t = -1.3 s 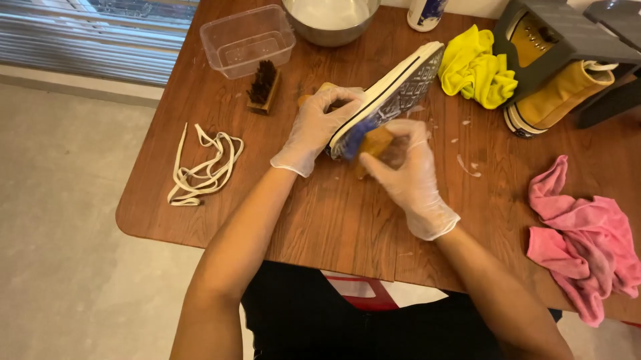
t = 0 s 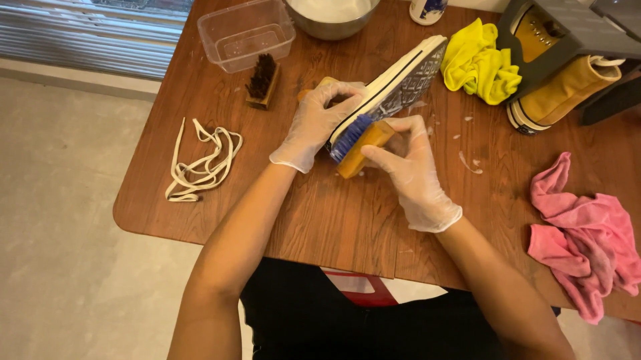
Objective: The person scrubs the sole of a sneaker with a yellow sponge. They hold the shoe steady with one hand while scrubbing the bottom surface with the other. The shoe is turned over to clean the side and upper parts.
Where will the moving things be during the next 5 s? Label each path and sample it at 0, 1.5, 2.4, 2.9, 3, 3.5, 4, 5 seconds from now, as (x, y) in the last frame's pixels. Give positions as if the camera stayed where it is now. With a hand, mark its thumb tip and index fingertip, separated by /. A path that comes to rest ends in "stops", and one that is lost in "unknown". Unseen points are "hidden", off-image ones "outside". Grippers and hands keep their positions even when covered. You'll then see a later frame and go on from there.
wooden scrub brush with blue bristles: (362, 145) (398, 122) (392, 109) (383, 115) (385, 114) (391, 116) (377, 128) (364, 140)
right hand: (359, 149)/(389, 124) (395, 126)/(432, 107) (394, 126)/(409, 91) (393, 130)/(393, 100) (395, 129)/(396, 98) (380, 136)/(398, 100) (364, 156)/(374, 122) (349, 171)/(353, 144)

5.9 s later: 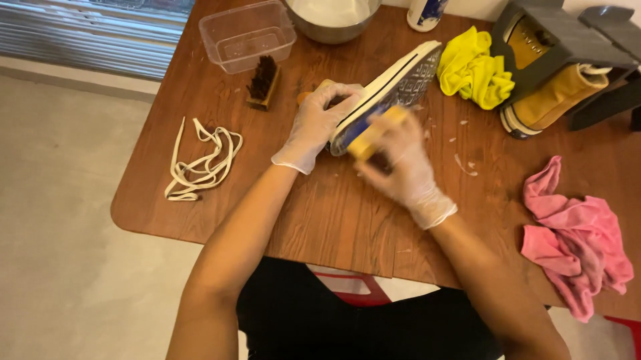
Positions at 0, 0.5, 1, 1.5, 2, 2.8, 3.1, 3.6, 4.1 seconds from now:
wooden scrub brush with blue bristles: (372, 133) (375, 129) (389, 116) (363, 135) (387, 115) (367, 132) (364, 133) (396, 113) (386, 122)
right hand: (356, 162)/(363, 137) (357, 156)/(369, 129) (369, 141)/(390, 106) (345, 167)/(353, 137) (365, 142)/(383, 110) (350, 166)/(358, 138) (348, 166)/(355, 138) (382, 134)/(406, 99) (379, 138)/(398, 97)

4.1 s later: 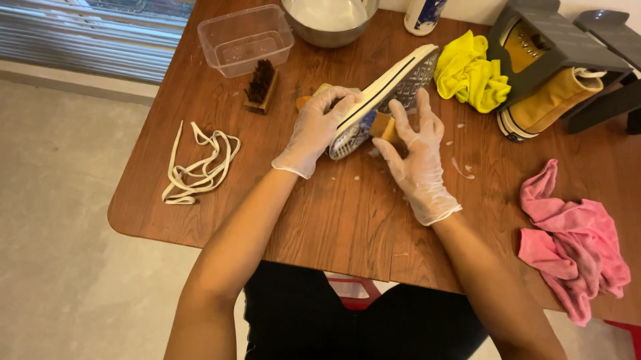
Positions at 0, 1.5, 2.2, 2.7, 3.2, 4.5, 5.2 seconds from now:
wooden scrub brush with blue bristles: (383, 126) (410, 107) (400, 116) (382, 130) (393, 119) (396, 117) (393, 122)
right hand: (376, 142)/(394, 102) (380, 136)/(455, 81) (367, 150)/(428, 87) (361, 163)/(400, 117) (366, 146)/(406, 131) (373, 145)/(415, 141) (369, 151)/(410, 143)

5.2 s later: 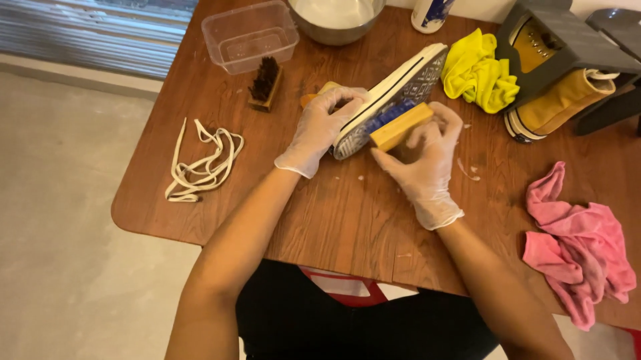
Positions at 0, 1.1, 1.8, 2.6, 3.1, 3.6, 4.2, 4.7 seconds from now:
wooden scrub brush with blue bristles: (399, 124) (362, 148) (369, 151) (383, 137) (372, 145) (375, 132) (383, 131) (366, 142)
left hand: (371, 101)/(370, 94) (367, 101)/(368, 95) (370, 102)/(371, 96) (369, 102)/(370, 95) (369, 103)/(370, 97) (366, 101)/(368, 97) (358, 92)/(370, 96) (357, 93)/(368, 97)
right hand: (374, 153)/(415, 145) (341, 179)/(377, 161) (356, 185)/(387, 162) (361, 166)/(401, 151) (350, 174)/(389, 158) (351, 166)/(395, 148) (354, 160)/(403, 145) (345, 174)/(387, 156)

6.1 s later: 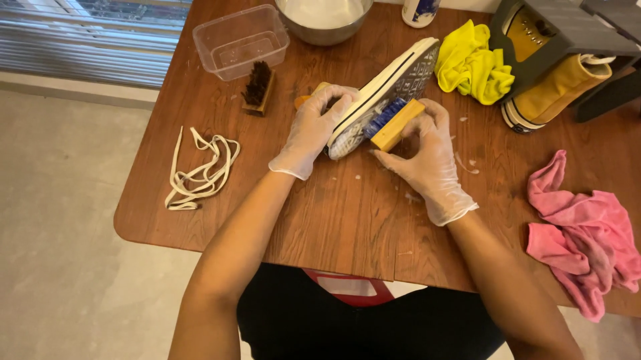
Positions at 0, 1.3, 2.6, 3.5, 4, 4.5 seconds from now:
wooden scrub brush with blue bristles: (395, 123) (390, 130) (399, 119) (408, 111) (374, 137) (362, 145)
right hand: (376, 154)/(410, 136) (375, 163)/(408, 143) (373, 154)/(409, 140) (383, 142)/(423, 134) (350, 173)/(389, 152) (344, 179)/(378, 158)

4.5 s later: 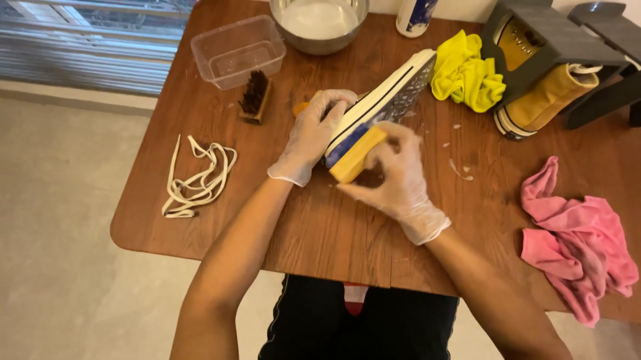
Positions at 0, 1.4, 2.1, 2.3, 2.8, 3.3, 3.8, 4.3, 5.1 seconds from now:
wooden scrub brush with blue bristles: (357, 152) (355, 152) (432, 107) (446, 103) (436, 107) (368, 141) (380, 132) (392, 122) (364, 141)
left hand: (348, 103)/(356, 98) (348, 100)/(357, 97) (356, 106)/(356, 94) (363, 129)/(359, 96) (356, 144)/(349, 114) (347, 114)/(349, 115) (354, 118)/(356, 111) stops
right hand: (339, 186)/(373, 165) (335, 185)/(368, 164) (401, 135)/(441, 128) (414, 126)/(452, 122) (406, 133)/(446, 130) (344, 170)/(381, 156) (358, 161)/(394, 149) (362, 150)/(401, 143) (340, 175)/(377, 161)

